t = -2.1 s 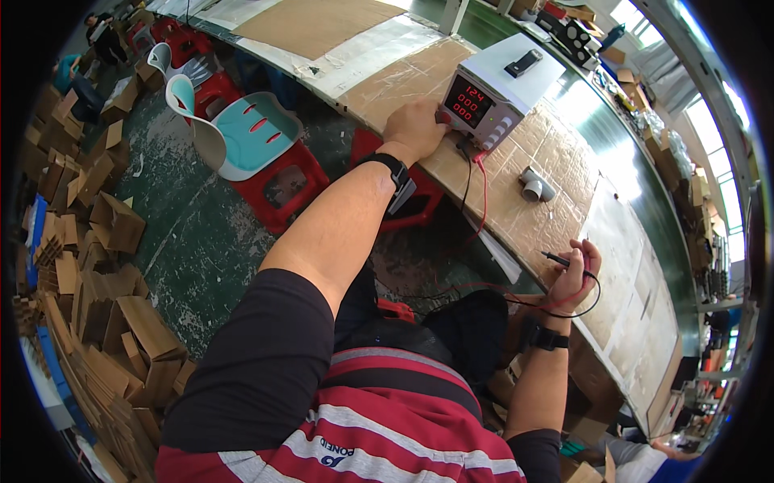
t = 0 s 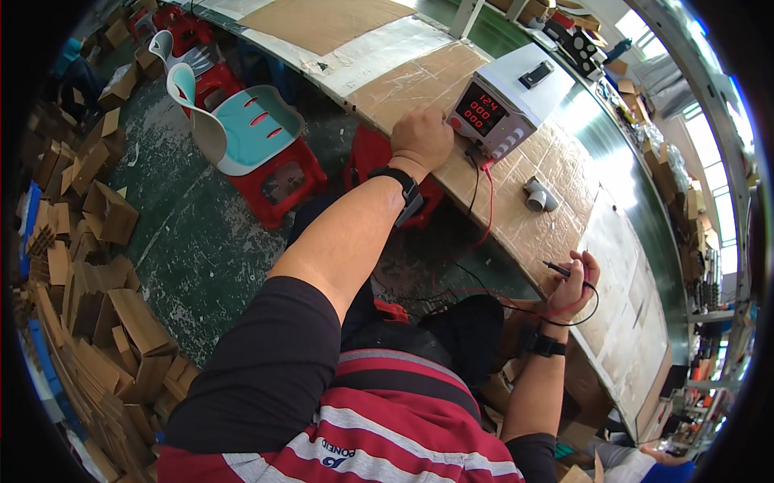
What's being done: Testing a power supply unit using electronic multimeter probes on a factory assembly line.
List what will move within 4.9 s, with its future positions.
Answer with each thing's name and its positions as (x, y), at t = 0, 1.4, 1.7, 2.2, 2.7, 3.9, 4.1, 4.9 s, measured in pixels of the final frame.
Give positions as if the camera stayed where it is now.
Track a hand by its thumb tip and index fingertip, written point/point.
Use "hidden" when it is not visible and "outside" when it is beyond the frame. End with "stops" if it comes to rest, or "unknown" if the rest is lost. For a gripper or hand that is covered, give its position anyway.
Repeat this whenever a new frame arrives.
black test probe: (558, 268) hidden (558, 269) (557, 268) (554, 269) (561, 267) (546, 260) (520, 227)
red test probe: (585, 272) hidden (586, 272) (585, 271) (581, 272) (581, 274) (581, 270) (557, 258)
left hand: (443, 119)/(440, 120) (445, 123)/(437, 127) (444, 122)/(437, 125) (442, 120)/(435, 123) (443, 120)/(435, 122) (552, 269)/(551, 265) (541, 249)/(545, 246) (536, 232)/(535, 225)

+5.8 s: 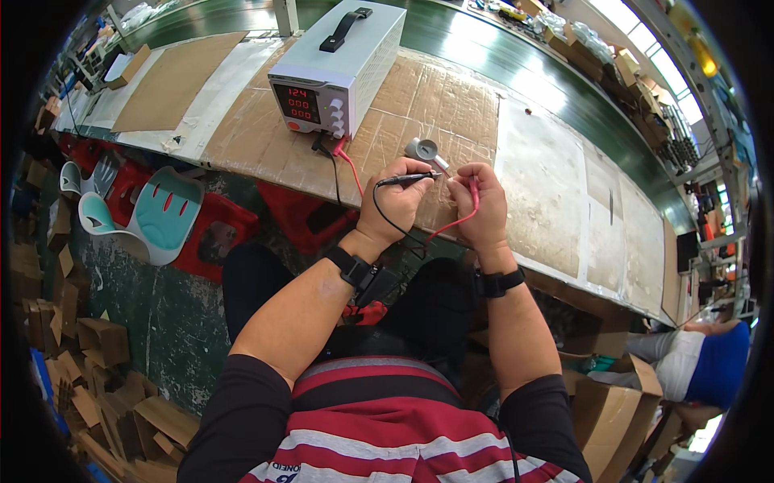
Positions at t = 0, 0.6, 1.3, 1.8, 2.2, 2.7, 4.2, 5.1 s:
black test probe: (406, 179) (427, 189) (427, 185) (427, 189) (424, 188) (424, 185) (452, 186) (454, 187)
red test probe: (474, 192) (461, 198) (465, 206) (463, 207) (465, 205) (500, 204) (501, 198) (504, 199)
left hand: (426, 180)/(425, 172) (444, 193)/(448, 185) (447, 192)/(449, 184) (446, 194)/(450, 186) (443, 193)/(446, 187) (442, 191)/(444, 186) (451, 188)/(450, 187) (448, 192)/(450, 188)
right hand: (450, 184)/(459, 174) (454, 191)/(461, 177) (462, 193)/(462, 183) (459, 193)/(460, 186) (460, 190)/(460, 183) (484, 188)/(481, 180) (483, 187)/(476, 187) (484, 189)/(477, 189)

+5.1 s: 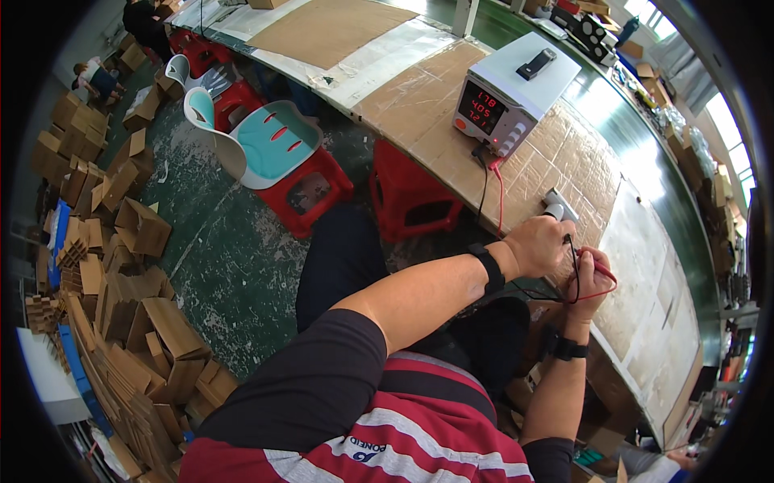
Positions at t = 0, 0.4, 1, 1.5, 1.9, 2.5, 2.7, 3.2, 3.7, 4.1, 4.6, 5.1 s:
black test probe: (568, 240) (568, 240) (557, 261) (554, 265) (547, 263) (505, 299) (500, 295) (478, 277) (485, 248) (471, 226) (455, 225) (451, 217)
red test probe: (600, 268) (601, 267) (605, 274) (602, 270) (602, 269) (576, 299) (557, 312) (517, 303) (516, 295) (499, 279) (493, 244) (486, 210)
left hand: (562, 243)/(565, 240) (563, 243)/(564, 240) (561, 254)/(575, 251) (562, 256)/(569, 253) (565, 256)/(568, 252) (518, 288)/(524, 285) (513, 278)/(520, 273) (488, 268)/(498, 255) (487, 288)/(506, 273) (487, 245)/(501, 244) (474, 249)/(471, 242) (468, 233)/(468, 224)
right hand: (588, 253)/(582, 250) (592, 254)/(585, 250) (601, 254)/(608, 244) (595, 252)/(601, 244) (595, 250)/(602, 243) (572, 274)/(581, 265) (544, 288)/(560, 275) (485, 295)/(513, 269) (494, 282)/(514, 263) (485, 267)/(497, 247) (478, 258)/(495, 220) (490, 263)/(514, 220)

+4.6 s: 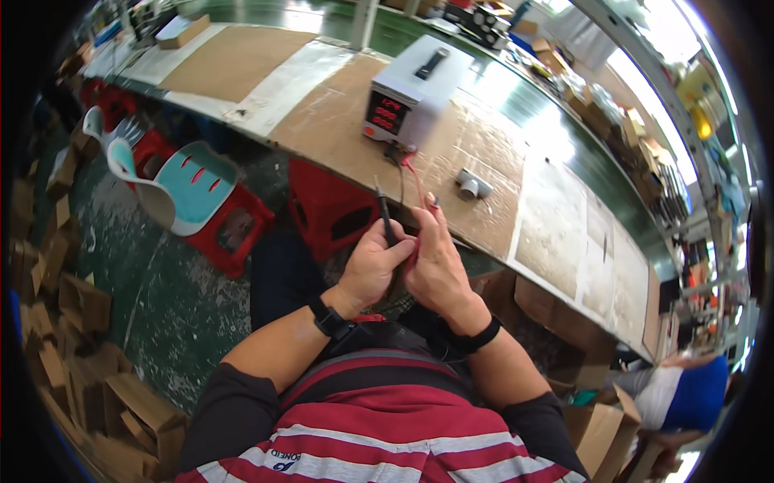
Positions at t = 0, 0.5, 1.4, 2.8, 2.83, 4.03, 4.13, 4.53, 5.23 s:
black test probe: (386, 219) (377, 212) hidden (485, 114) (482, 116) (489, 134) stops
red test probe: (422, 229) (409, 201) hidden (504, 142) stops
gray T-shaped component: (473, 185) (473, 185) (548, 219) (547, 231) stops
left hand: (406, 239)/(402, 234) (398, 225)/(395, 218) unknown
right hand: (412, 246)/(419, 209) (424, 246)/(436, 204) (538, 220)/(553, 215) (538, 231)/(553, 226) (538, 232)/(554, 227) (546, 225)/(558, 223) stops

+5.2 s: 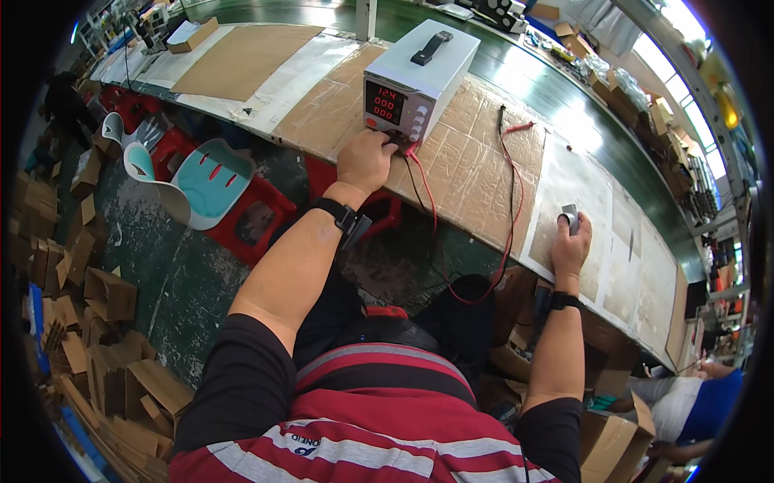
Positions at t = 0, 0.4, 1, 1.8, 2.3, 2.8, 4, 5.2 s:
gray T-shaped component: (568, 217) (568, 218) (566, 219) (564, 220) (560, 219) hidden (555, 222) (550, 248)
left hand: (391, 145)/(385, 143) (387, 146)/(383, 140) (401, 154)/(381, 144) (400, 156)/(381, 145) (380, 53)/(372, 54) (428, 46)/(416, 35) (303, 86)/(293, 86) (323, 123)/(319, 124)

